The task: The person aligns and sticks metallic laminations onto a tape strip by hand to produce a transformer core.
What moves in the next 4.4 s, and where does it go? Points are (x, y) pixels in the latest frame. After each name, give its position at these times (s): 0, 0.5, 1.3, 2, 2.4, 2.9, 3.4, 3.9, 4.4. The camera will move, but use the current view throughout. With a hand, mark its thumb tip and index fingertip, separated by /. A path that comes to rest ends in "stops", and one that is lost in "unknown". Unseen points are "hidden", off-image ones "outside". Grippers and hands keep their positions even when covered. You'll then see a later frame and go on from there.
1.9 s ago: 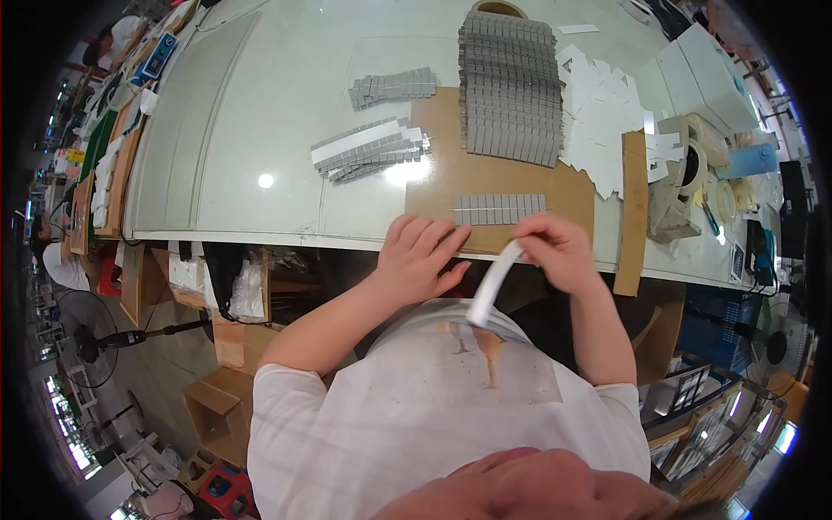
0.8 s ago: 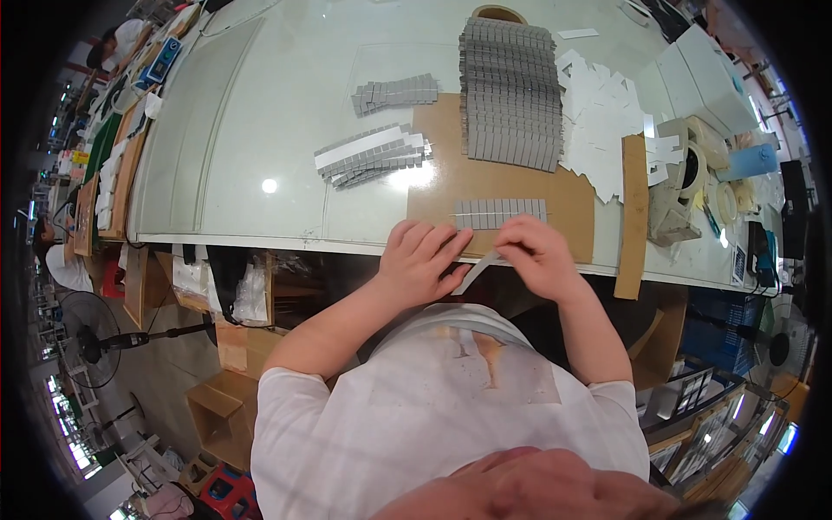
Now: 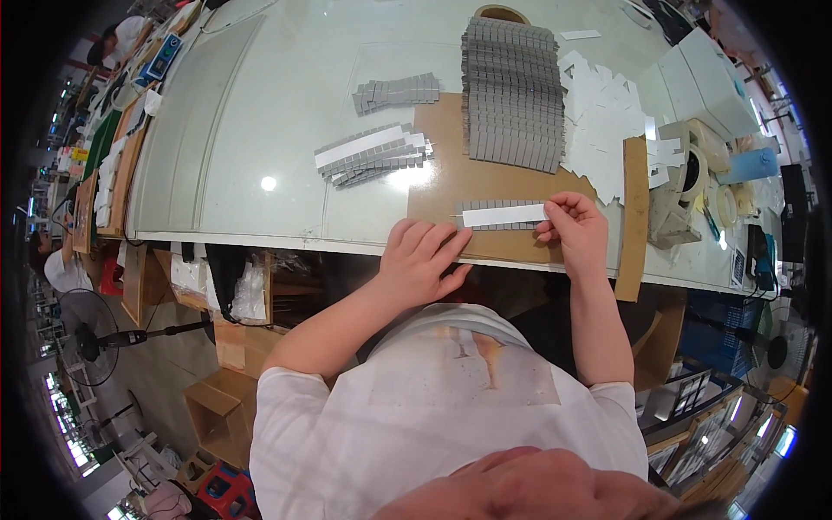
left hand: (462, 266)/(468, 234) (461, 265)/(467, 233) (462, 265)/(468, 233) (459, 264)/(465, 233) (457, 263)/(465, 232) (458, 261)/(466, 230) (501, 305)/(503, 272) (479, 271)/(489, 243) (474, 269)/(488, 229)
right hand: (549, 203)/(548, 200) (551, 202)/(551, 199) (542, 208)/(542, 203) (597, 228)/(601, 220) (686, 221)/(686, 222) (708, 245)/(706, 238) (513, 309)/(521, 304) (522, 257)/(524, 251) (495, 257)/(503, 253)

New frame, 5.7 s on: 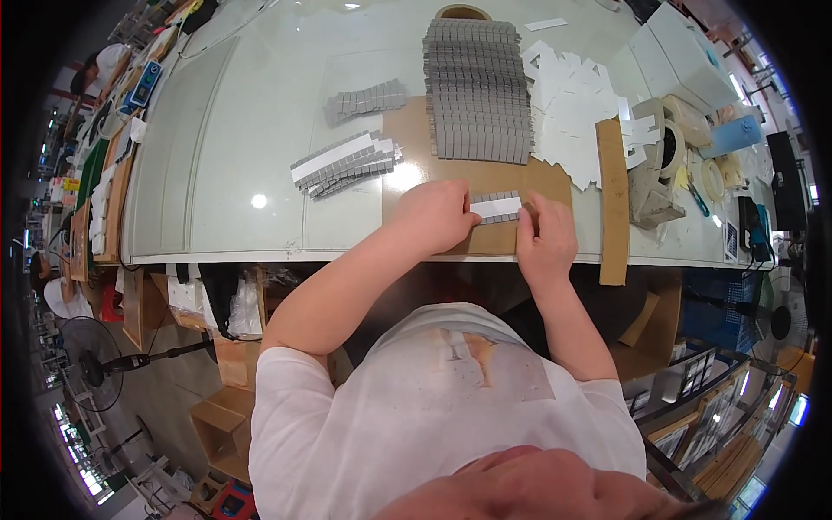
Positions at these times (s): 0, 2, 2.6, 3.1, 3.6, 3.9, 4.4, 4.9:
white paper strip: (478, 209) (475, 210) (475, 210) (475, 210) (475, 210) (474, 207) (409, 256) (338, 160)
gray segmented lamination strip: (478, 209) (475, 211) (475, 211) (475, 211) (475, 211) (474, 207) (409, 256) (338, 160)
left hand: (475, 220)/(456, 215) (431, 263)/(437, 240) (436, 262)/(442, 236) (442, 264)/(442, 235) (441, 263)/(441, 234) (440, 262)/(441, 236) (390, 274)/(403, 273) (314, 174)/(299, 198)
right hand: (519, 213)/(528, 199) (673, 197)/(675, 196) (563, 251)/(560, 238) (468, 238)/(448, 227) (461, 254)/(467, 221) (463, 250)/(471, 218) (447, 277)/(449, 239) (449, 130)/(477, 80)

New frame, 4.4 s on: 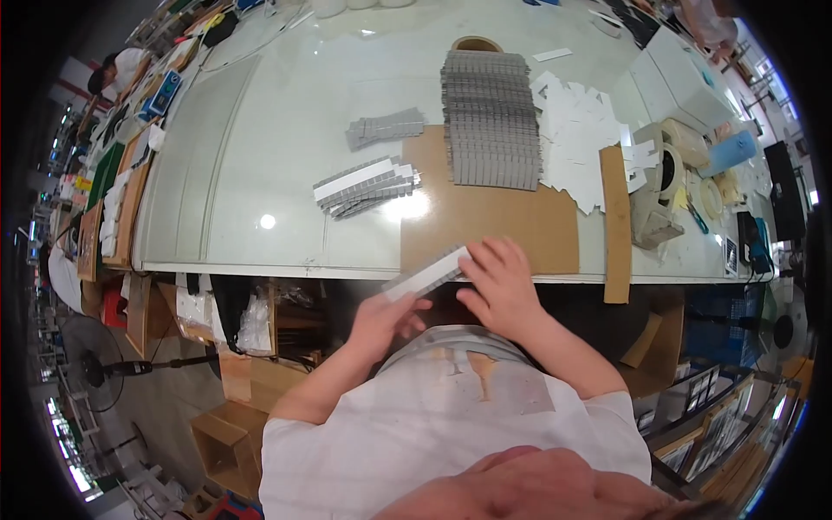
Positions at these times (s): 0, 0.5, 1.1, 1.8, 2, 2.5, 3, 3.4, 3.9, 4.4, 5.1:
white paper strip: (426, 276) (360, 182) stops
gray segmented lamination strip: (426, 276) (360, 182) stops
gray segmented lamination strip: hidden hidden hidden (495, 188) (498, 190) (517, 229) (490, 256) (492, 259) (513, 249) (514, 243) (521, 233)
gray segmented lamination strip: hidden hidden hidden hidden hidden (517, 229) (489, 257) (489, 263) (505, 257) (498, 253) (422, 247)
left hand: (407, 293)/(419, 293) (337, 194)/(320, 217) (408, 234)/(390, 242) (423, 252)/(413, 253) (422, 252)/(414, 254) (451, 263)/(445, 263) (437, 266)/(436, 263) (436, 269)/(434, 263) (461, 293)/(467, 264) (452, 293)/(458, 259) (390, 276)/(386, 245)
right hand: (462, 297)/(465, 260) (466, 158)/(492, 111) (456, 165)/(480, 112) (544, 197)/(544, 192) (545, 203)/(544, 199) (546, 249)/(552, 229) (520, 280)/(527, 256) (521, 285)/(528, 258) (542, 272)/(549, 246) (541, 264)/(548, 236) (537, 264)/(549, 232)

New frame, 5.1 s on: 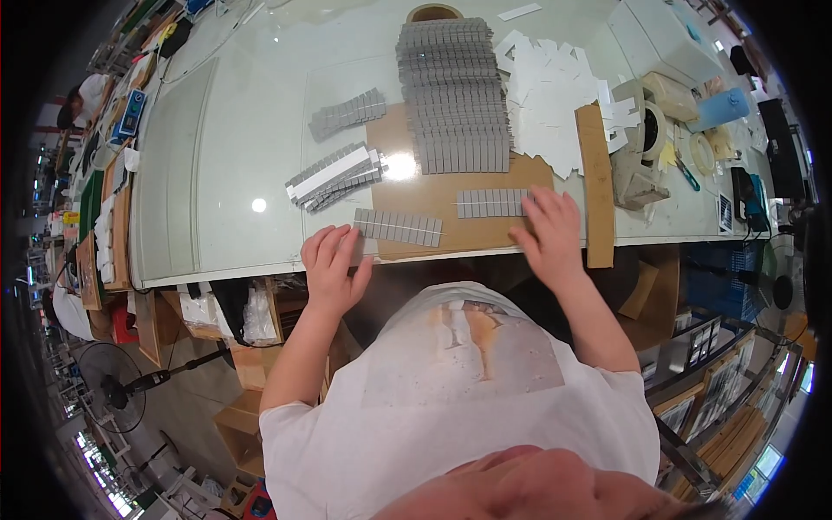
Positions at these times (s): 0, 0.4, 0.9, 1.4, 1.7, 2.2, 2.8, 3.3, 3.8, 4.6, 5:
left hand: (371, 260)/(362, 232) (468, 263)/(470, 239) (482, 264)/(481, 232) (482, 264)/(480, 233) (472, 277)/(480, 257) (490, 263)/(496, 231) (486, 264)/(496, 234) (461, 265)/(465, 244) (462, 261)/(463, 233) (500, 261)/(507, 228) (498, 260)/(506, 226)
right hand: (515, 233)/(524, 201) (492, 245)/(497, 222) (495, 242)/(495, 225) (498, 241)/(496, 224) (530, 235)/(531, 223) (510, 244)/(507, 223) (526, 240)/(526, 224) (532, 239)/(534, 227) (534, 236)/(535, 222) (519, 241)/(518, 223) (538, 218)/(548, 193)

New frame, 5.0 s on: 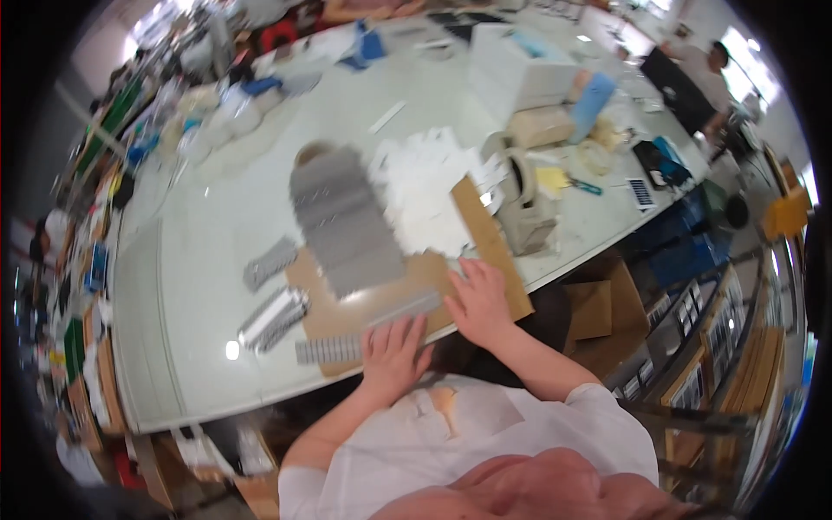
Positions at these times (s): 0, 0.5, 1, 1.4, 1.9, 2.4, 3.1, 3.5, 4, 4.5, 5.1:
white paper strip: hidden hidden hidden hidden hidden hidden hidden hidden hidden (446, 211) (457, 250)
left hand: (429, 348)/(421, 318) (426, 350)/(417, 321) (425, 349)/(418, 322) (423, 350)/(417, 327) (427, 349)/(422, 328) (423, 351)/(422, 333) stops
right hand: (449, 299)/(450, 275) (446, 256)/(445, 242) (439, 249)/(440, 243) (438, 250)/(437, 244) (446, 251)/(441, 239) (429, 206)/(430, 202) (419, 213)/(417, 208) (411, 205)/(411, 198) (434, 198)/(432, 195) (473, 228)/(470, 217) (492, 270)/(487, 258)

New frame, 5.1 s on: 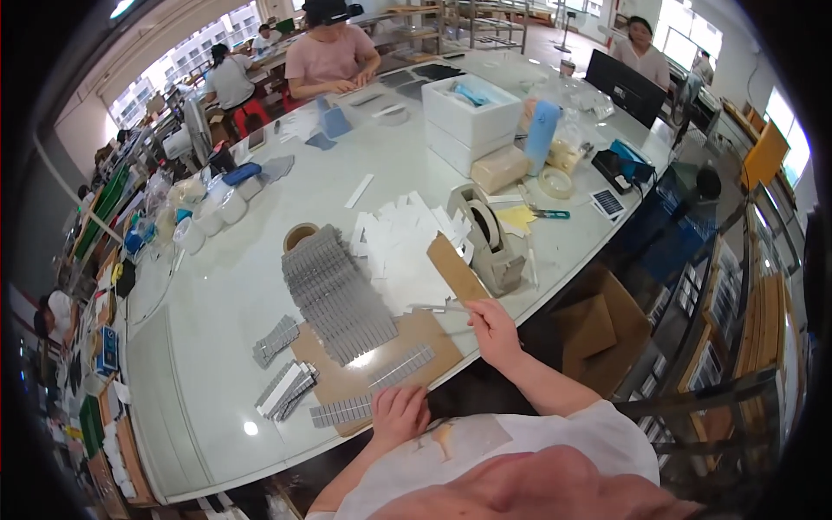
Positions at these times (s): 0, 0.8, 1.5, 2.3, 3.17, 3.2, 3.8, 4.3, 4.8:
white paper strip: (438, 307) (437, 318) (438, 319) (417, 419) (406, 425) (405, 421) (406, 367) stops
left hand: (423, 406)/(423, 391) (418, 408)/(420, 393) (396, 413)/(389, 397) (408, 419)/(389, 395) stops
right hand: (473, 317)/(467, 308) (465, 324)/(460, 318) (479, 322)/(474, 313) (432, 381)/(426, 379) (418, 389)/(410, 389) (420, 386)/(412, 386) (432, 342)/(430, 338) (429, 345)/(428, 341) (451, 337)/(448, 329)

